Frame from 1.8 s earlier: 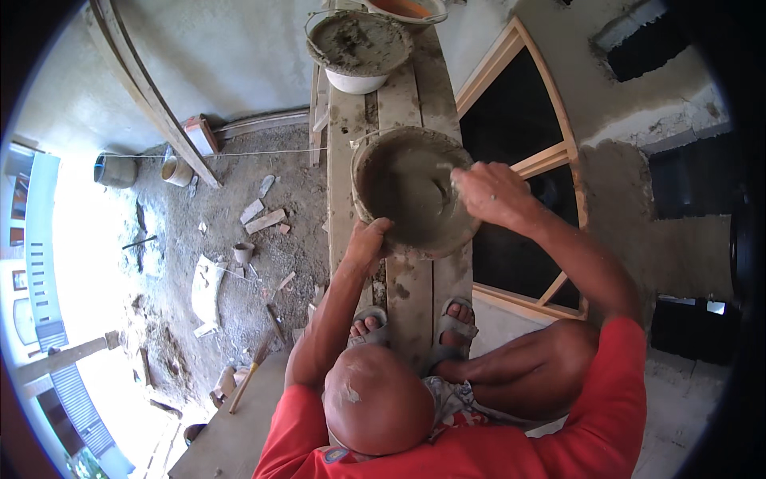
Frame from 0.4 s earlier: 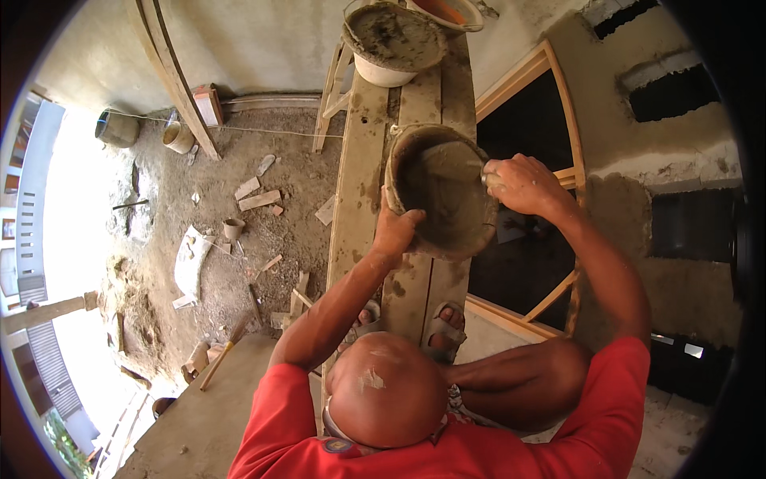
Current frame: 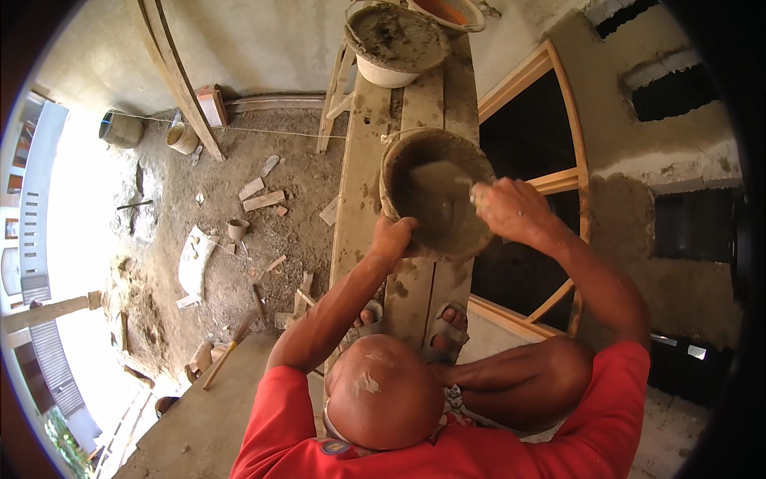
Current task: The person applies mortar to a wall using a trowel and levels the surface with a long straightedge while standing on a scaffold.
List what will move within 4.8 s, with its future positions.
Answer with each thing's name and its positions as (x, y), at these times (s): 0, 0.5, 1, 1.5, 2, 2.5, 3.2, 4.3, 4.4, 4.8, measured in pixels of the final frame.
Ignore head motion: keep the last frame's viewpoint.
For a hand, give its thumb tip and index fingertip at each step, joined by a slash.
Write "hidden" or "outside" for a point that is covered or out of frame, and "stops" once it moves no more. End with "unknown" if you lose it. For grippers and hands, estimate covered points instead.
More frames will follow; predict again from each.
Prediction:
mortar-coated bucket: (438, 194) (445, 195) (441, 189) (483, 190) hidden hidden hidden hidden hidden hidden
wooden-handled trowel: (455, 183) (471, 166) (465, 168) (548, 156) hidden hidden hidden hidden hidden hidden
left hand: (413, 217)/(418, 220) (420, 218)/(424, 218) (416, 213)/(417, 206) (440, 225)/(436, 192) unknown
right hand: (481, 211)/(482, 204) (494, 196)/(496, 194) (490, 198)/(490, 192) (576, 221)/(571, 209) unknown

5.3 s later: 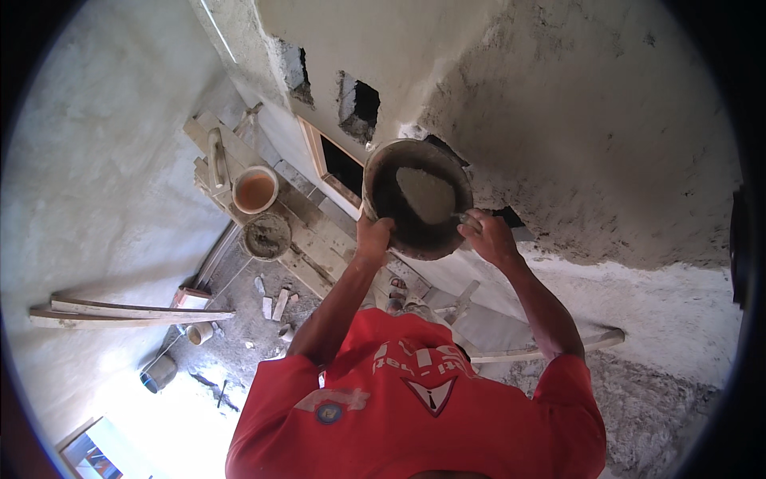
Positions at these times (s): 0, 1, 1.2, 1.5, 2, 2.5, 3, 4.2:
mortar-coated bucket: (416, 199) (409, 177) (421, 182) (426, 186) (417, 179) (412, 172) (433, 184) (432, 180)
wooden-handled trowel: (438, 201) (551, 148) (471, 175) (451, 218) (433, 193) (507, 141) (480, 184) (505, 163)
left hand: (391, 222)/(389, 207) (386, 205)/(385, 179) (393, 206)/(389, 178) (396, 209)/(392, 180) (390, 206)/(389, 181) (382, 201)/(381, 177) (401, 209)/(398, 179) (396, 213)/(392, 186)
right hand: (461, 229)/(468, 214) (553, 165)/(555, 146) (510, 201)/(504, 181) (464, 226)/(461, 211) (472, 223)/(474, 199) (532, 155)/(531, 140) (523, 202)/(520, 188) (576, 197)/(565, 153)

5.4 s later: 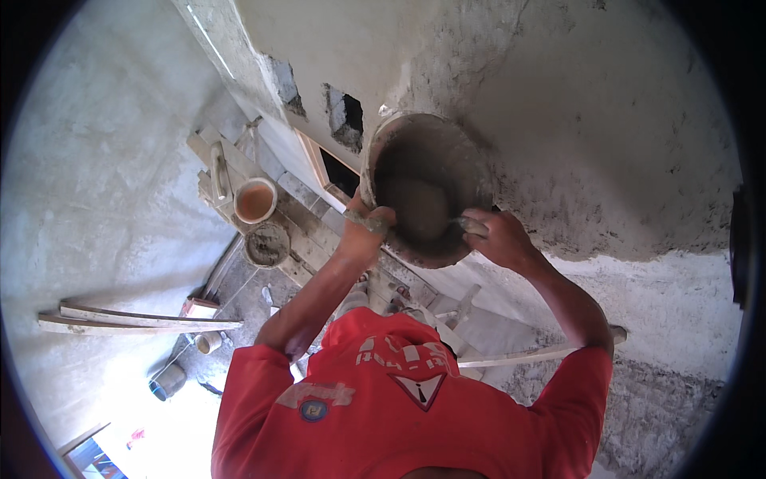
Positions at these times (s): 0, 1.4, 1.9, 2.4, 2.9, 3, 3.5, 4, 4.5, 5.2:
mortar-coated bucket: (426, 189) (443, 212) (481, 225) (456, 205) (441, 219) (439, 221) (483, 241) (466, 222) (417, 203) (439, 216)
wooden-handled trowel: (436, 216) (505, 201) (482, 239) (519, 190) hidden (682, 92) (518, 235) (484, 226) (567, 100) (512, 187)
left hand: (392, 216)/(390, 180) (406, 231)/(402, 208) (453, 240)/(444, 207) (417, 240)/(407, 200) (408, 257)/(397, 222) (405, 263)/(395, 231) (455, 259)/(447, 226) (434, 251)/(425, 215) (379, 253)/(364, 209) (403, 239)/(395, 203)
right hand: (470, 235)/(466, 213) (556, 217)/(549, 195) (519, 256)/(514, 234) (581, 224)/(582, 181) unknown

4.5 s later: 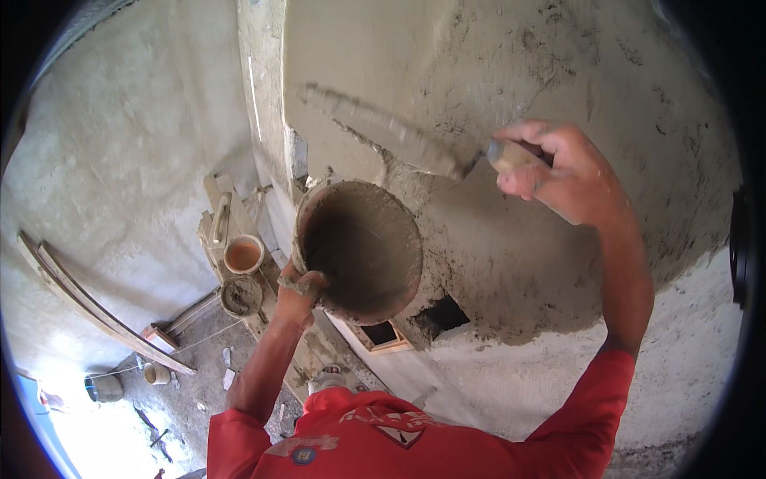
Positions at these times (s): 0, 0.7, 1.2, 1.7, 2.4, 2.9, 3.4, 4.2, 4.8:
mortar-coated bucket: (358, 251) (373, 265) (399, 266) (388, 244) (354, 249) (397, 265) (406, 268) (348, 229) (355, 251)
wooden-handled trowel: (431, 150) (430, 243) (419, 295) (407, 252) (653, 85) (450, 259) (417, 298) (453, 79) (547, 100)
left hand: (319, 281)/(318, 248) (341, 276)/(342, 250) (370, 269)/(370, 241) (352, 265)/(354, 239) (319, 270)/(322, 247) (362, 274)/(367, 244) (374, 271)/(379, 244) (306, 257)/(309, 223) (317, 275)/(321, 239)
right hand: (497, 183)/(488, 144) (485, 252)/(475, 226) (437, 304)/(431, 284) (453, 272)/(449, 250) (653, 88)/(660, 83) (503, 271)/(496, 253) (440, 310)/(436, 290) (521, 106)/(510, 85) (550, 118)/(548, 107)

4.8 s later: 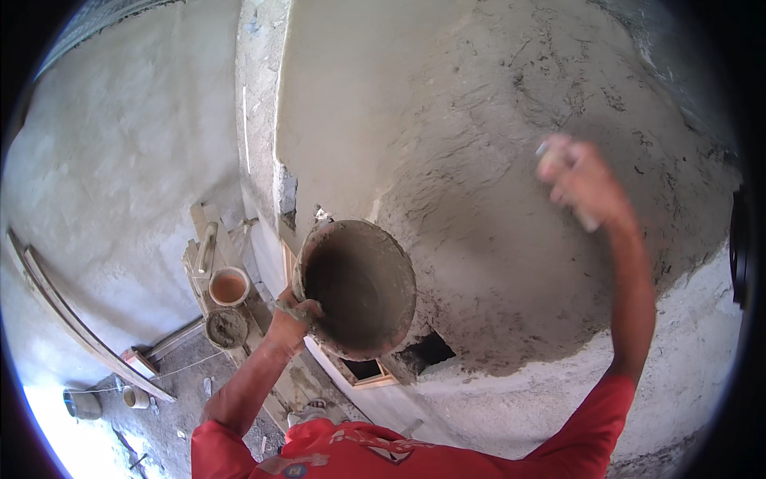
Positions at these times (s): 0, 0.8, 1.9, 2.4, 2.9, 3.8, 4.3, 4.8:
mortar-coated bucket: (356, 289) (383, 289) (360, 268) (392, 281) (413, 293) (388, 270) (392, 302) (433, 304)
wooden-handled trowel: (541, 148) (391, 322) (608, 50) (454, 281) (431, 322) (469, 213) (674, 133) (479, 305)
left hand: (319, 310)/(323, 276) (348, 297)/(352, 265) (317, 291)/(320, 256) (348, 296)/(355, 265) (378, 300)/(387, 263) (338, 293)/(342, 260) (344, 322)/(348, 295) (395, 316)/(401, 282)
right hand: (544, 166)/(542, 155) (419, 330)/(415, 312) (605, 62)/(607, 52) (506, 283)/(497, 260) (450, 337)/(444, 319) (540, 245)/(543, 214) (669, 152)/(666, 143) (521, 316)/(512, 301)

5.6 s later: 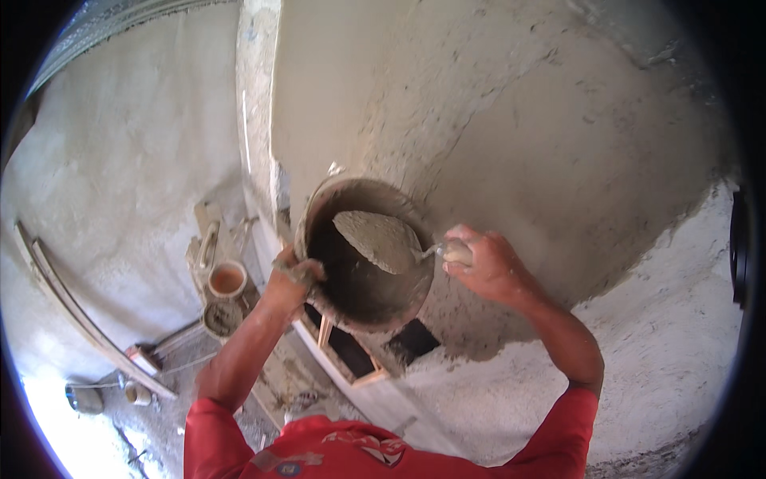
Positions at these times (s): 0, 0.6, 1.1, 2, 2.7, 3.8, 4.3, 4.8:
mortar-coated bucket: (365, 254) (343, 253) (386, 286) (399, 304) (379, 276) (387, 354) (380, 351) (357, 321)
wooden-handled trowel: (395, 245) (591, 34) (437, 301) (405, 319) (485, 197) (425, 351) (398, 375) (371, 327)
left hand: (319, 270)/(323, 241) (300, 274)/(303, 242) (344, 302)/(352, 267) (357, 321)/(362, 285) (330, 301)/(333, 270) (356, 362)/(362, 337) (349, 366)/(350, 329) (326, 343)/(327, 319)
right hand: (450, 265)/(451, 239) (594, 46)/(599, 39) (479, 311)/(475, 294) (444, 335)/(441, 313) (560, 226)/(555, 183) (450, 368)/(449, 358) (406, 385)/(405, 372) (401, 348)/(402, 332)

